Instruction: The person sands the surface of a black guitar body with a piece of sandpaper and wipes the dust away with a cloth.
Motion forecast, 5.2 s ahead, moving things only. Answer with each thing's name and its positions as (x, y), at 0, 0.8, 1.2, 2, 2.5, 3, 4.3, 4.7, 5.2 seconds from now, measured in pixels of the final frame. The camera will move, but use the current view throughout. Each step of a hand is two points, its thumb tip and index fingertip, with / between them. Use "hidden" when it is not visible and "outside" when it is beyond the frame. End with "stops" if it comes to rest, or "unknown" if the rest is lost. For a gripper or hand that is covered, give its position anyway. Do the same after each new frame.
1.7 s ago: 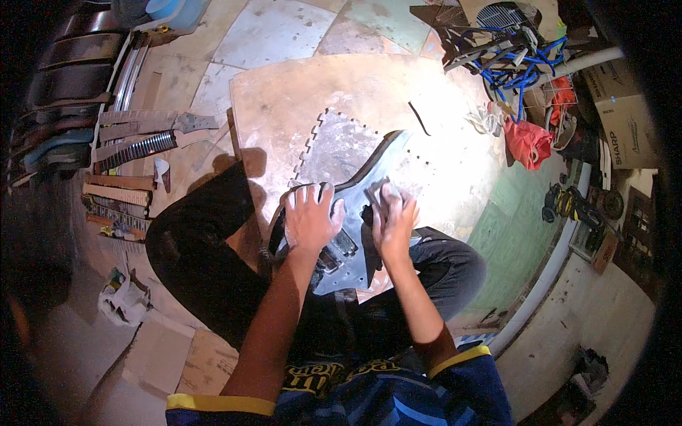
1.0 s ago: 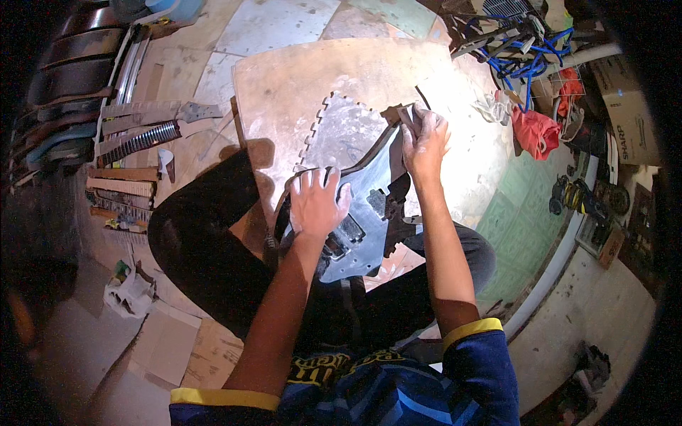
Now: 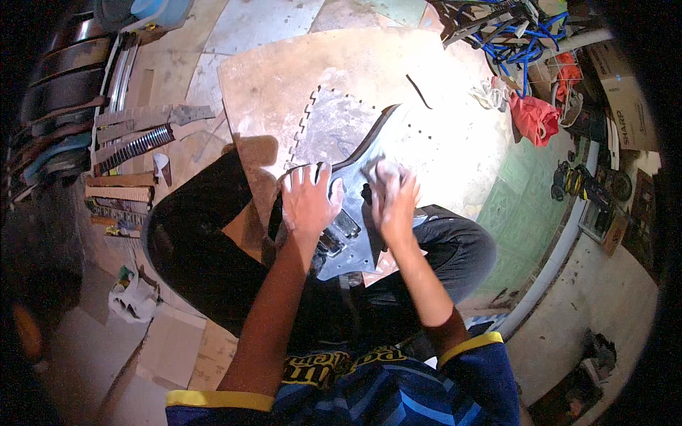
small folded piece of sandpaper: (377, 171) (384, 148) (381, 159) (448, 78) (437, 201) (434, 193) (429, 187) stops
left hand: (337, 182)/(324, 164) (337, 183)/(324, 164) (336, 182)/(324, 162) (333, 180)/(321, 157) (377, 182)/(367, 142) (376, 183)/(360, 139) (378, 187)/(366, 140) (375, 183)/(362, 136) (371, 191)/(363, 144)
right hand: (377, 179)/(383, 156) (382, 162)/(389, 138) (377, 170)/(384, 147) (434, 88)/(453, 73) (426, 204)/(444, 190) (423, 197)/(440, 182) (417, 190)/(437, 174) stops

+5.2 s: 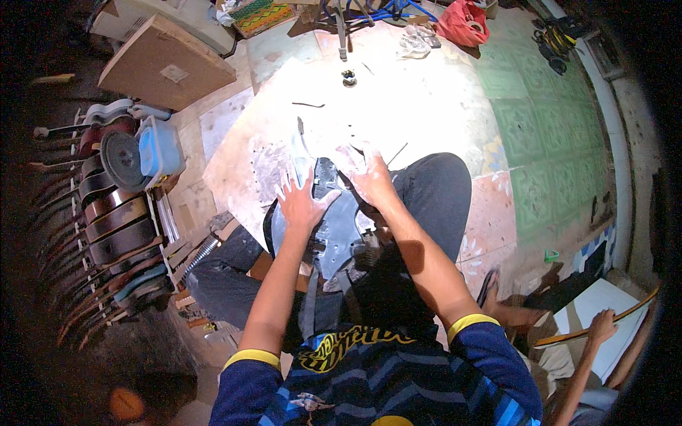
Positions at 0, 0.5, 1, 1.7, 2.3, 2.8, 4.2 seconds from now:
small folded piece of sandpaper: (353, 158) (354, 158) (358, 158) (355, 159) (363, 159) (362, 159) (314, 149)
left hand: (336, 192)/(307, 165) (330, 188)/(302, 164) (329, 182)/(299, 159) (329, 209)/(302, 181) (347, 203)/(318, 175) (345, 205)/(318, 178) (279, 209)/(269, 214)
right hand: (341, 163)/(348, 143) (343, 164)/(344, 146) (343, 163)/(353, 147) (346, 169)/(353, 145) (352, 169)/(361, 146) (351, 167)/(360, 146) (318, 159)/(311, 138)

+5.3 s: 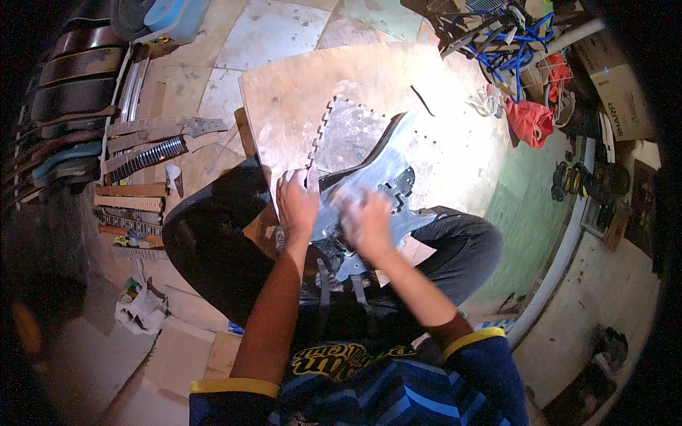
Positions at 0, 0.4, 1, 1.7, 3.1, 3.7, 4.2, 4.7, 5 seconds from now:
dusty black electric guitar body: (356, 208) (357, 209) (364, 208) stops
small folded piece of sandpaper: (346, 200) (368, 190) (417, 118) (404, 138) (483, 181) (479, 174) (469, 171) (468, 178) (464, 172)
left hand: (313, 171)/(305, 173) (329, 173)/(315, 172) (328, 174)/(316, 172) (327, 174)/(315, 173) (396, 104)/(408, 75) (365, 239)/(375, 202) (377, 231)/(380, 200) (356, 184)/(336, 151) (407, 250)/(414, 219)
right hand: (355, 204)/(354, 188) (374, 195)/(376, 180) (409, 132)/(418, 116) (400, 143)/(408, 126) (477, 175)/(480, 170) (467, 173)/(478, 160) (457, 172)/(473, 162) (457, 178)/(471, 167) (450, 174)/(464, 162)

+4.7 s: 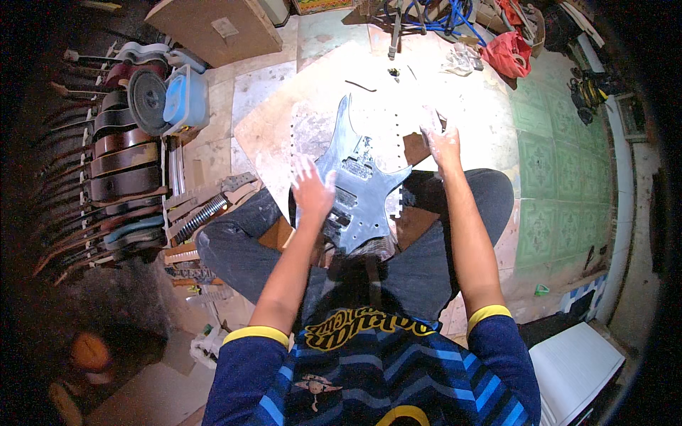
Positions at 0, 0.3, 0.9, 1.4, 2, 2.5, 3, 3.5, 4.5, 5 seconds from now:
dusty black electric guitar body: (347, 185) (346, 186) (346, 186) (334, 147) (336, 151) (334, 151) (333, 153) (337, 157) (335, 163) (341, 156)
small folded piece of sandpaper: (434, 122) (426, 120) (428, 121) (431, 121) (428, 122) (421, 120) (420, 118) (446, 116) (418, 124) (415, 140)
left hand: (341, 175)/(314, 156) (415, 217)/(407, 184) (385, 232)/(389, 202) (352, 203)/(343, 167) (359, 224)/(350, 187) (369, 219)/(355, 176) (384, 194)/(357, 153) (411, 182)/(386, 151) (326, 207)/(348, 189) (327, 184)/(307, 158)
right hand: (421, 127)/(433, 112) (411, 127)/(423, 111) (417, 126)/(426, 111) (417, 127)/(426, 112) (416, 127)/(425, 110) (410, 125)/(420, 108) (407, 121)/(418, 109) (432, 111)/(440, 106) (410, 129)/(422, 112) (407, 146)/(417, 128)

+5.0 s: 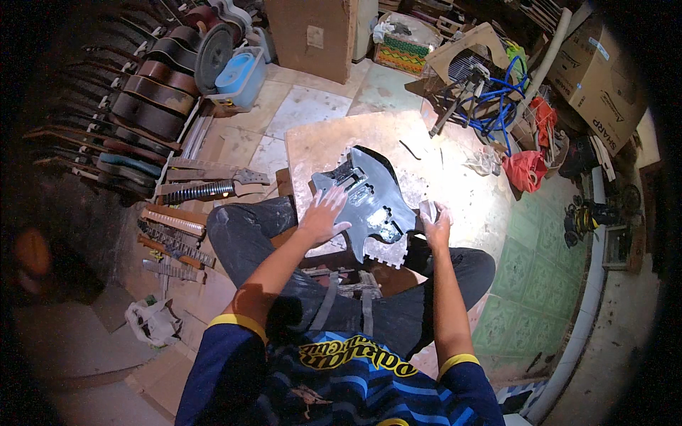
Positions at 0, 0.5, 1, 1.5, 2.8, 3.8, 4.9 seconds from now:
small folded piece of sandpaper: (429, 212) (414, 225) stops
left hand: (345, 217)/(337, 187) (317, 171)/(310, 164) (322, 173)/(315, 168) (331, 176)/(309, 162) (346, 224)/(343, 199) (320, 198)/(306, 188) (326, 186)/(303, 186)
right hand: (422, 214)/(435, 203) (406, 229)/(420, 217) (408, 229)/(421, 218) (409, 226)/(421, 218) stops

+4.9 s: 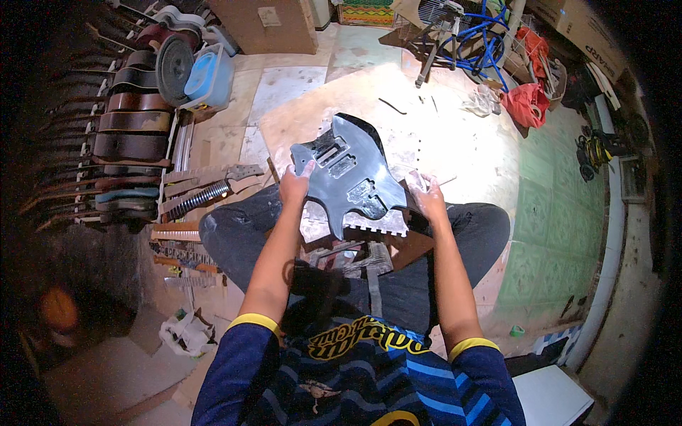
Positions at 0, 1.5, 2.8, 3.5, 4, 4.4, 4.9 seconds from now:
left hand: (316, 165)/(295, 169) (376, 235)/(364, 197) (359, 201)/(338, 169) (351, 204)/(334, 171) (323, 173)/(301, 150) (322, 164)/(297, 144) (341, 193)/(301, 168)

